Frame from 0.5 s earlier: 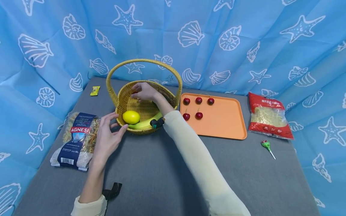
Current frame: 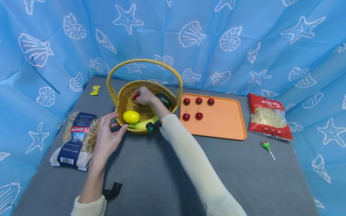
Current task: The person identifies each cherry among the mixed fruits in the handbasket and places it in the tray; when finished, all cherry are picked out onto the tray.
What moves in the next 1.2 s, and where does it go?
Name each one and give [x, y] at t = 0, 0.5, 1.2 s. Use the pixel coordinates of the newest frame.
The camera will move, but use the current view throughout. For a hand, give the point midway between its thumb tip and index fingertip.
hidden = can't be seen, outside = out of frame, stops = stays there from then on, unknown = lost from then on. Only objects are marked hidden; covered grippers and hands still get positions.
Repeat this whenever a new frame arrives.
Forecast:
red cherry: [135, 97] [138, 99] [203, 113]
right hand: [135, 99] [142, 99] [204, 115]

